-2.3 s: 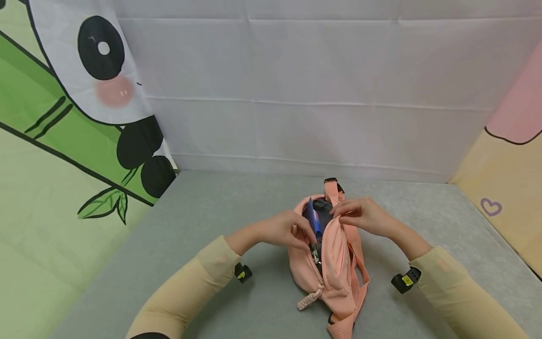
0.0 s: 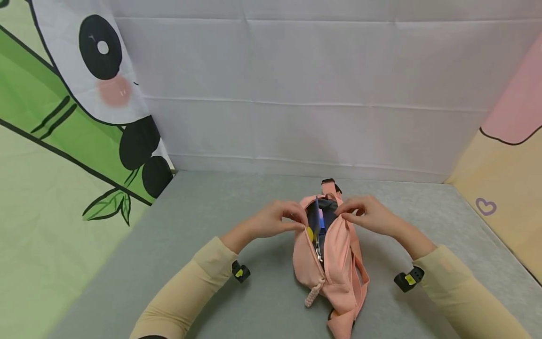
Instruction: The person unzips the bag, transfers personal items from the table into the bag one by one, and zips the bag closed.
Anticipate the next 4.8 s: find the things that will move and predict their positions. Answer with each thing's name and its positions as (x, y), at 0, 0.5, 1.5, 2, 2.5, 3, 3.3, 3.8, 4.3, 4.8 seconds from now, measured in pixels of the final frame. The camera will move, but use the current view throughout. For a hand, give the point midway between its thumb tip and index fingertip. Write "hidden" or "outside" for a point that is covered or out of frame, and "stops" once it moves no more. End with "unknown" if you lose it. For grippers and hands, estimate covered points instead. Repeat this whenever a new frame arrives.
pink waist bag: (329, 255) (329, 256) (335, 245) (336, 242) (338, 242) (336, 245) (334, 249) (331, 254) stops
left hand: (298, 228) (298, 247) (308, 235) (311, 228) (311, 229) (310, 232) (309, 236) (305, 240) stops
right hand: (330, 214) (330, 217) (333, 211) (334, 237) (327, 261) (323, 270) (322, 271) (324, 268) (330, 263) (329, 268)

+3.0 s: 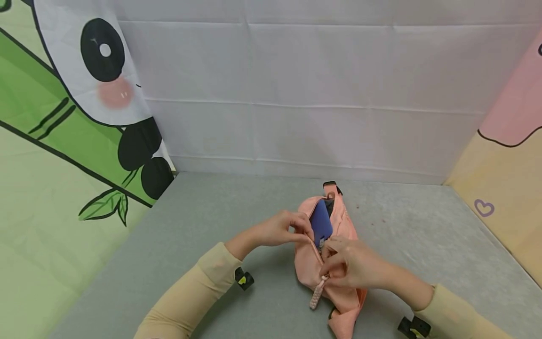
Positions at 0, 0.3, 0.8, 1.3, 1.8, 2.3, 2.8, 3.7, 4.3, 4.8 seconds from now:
pink waist bag: (329, 256) (326, 261) (322, 266) (322, 266) (322, 266) (324, 263) (325, 255) (328, 250) (325, 257) (321, 264)
left hand: (303, 242) (301, 245) (297, 250) (296, 250) (296, 252) (298, 251) (302, 270) (313, 270) (307, 278) (302, 291)
right hand: (314, 281) (312, 283) (314, 280) (320, 275) (319, 280) (319, 278) (320, 263) (321, 258) (315, 252) (310, 243)

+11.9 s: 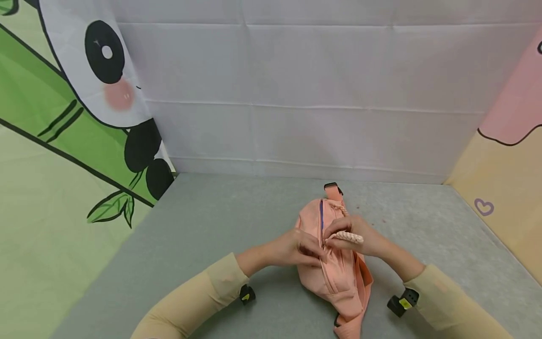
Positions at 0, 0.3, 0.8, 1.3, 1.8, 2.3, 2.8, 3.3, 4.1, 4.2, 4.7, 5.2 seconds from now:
pink waist bag: (330, 256) (334, 254) (342, 251) (342, 248) (337, 257) (333, 259) (329, 263) (331, 260) (343, 243) (342, 243) (340, 243) (343, 236)
left hand: (316, 262) (319, 260) (328, 261) (327, 265) (323, 275) (318, 274) (310, 243) (315, 208) (329, 200) (328, 200) (324, 200) (318, 192)
right hand: (318, 241) (321, 231) (327, 205) (329, 191) (328, 196) (328, 200) (337, 215) (341, 244) (349, 264) (347, 265) (342, 266) (349, 258)

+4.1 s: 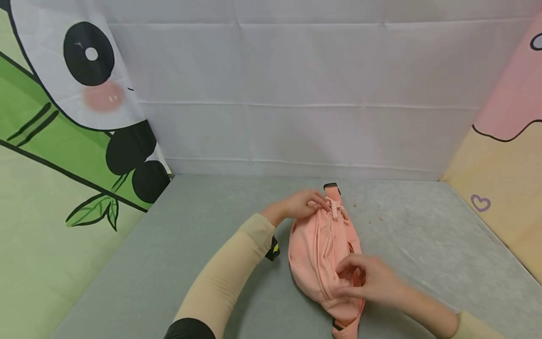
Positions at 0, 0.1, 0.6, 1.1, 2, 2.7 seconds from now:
pink waist bag: (324, 257) (324, 257) (322, 257) (323, 249) (318, 243) (311, 244)
left hand: (317, 207) (316, 207) (311, 208) (303, 199) (272, 211) (267, 223)
right hand: (327, 282) (325, 283) (321, 284) (326, 275) (359, 231) (351, 222)

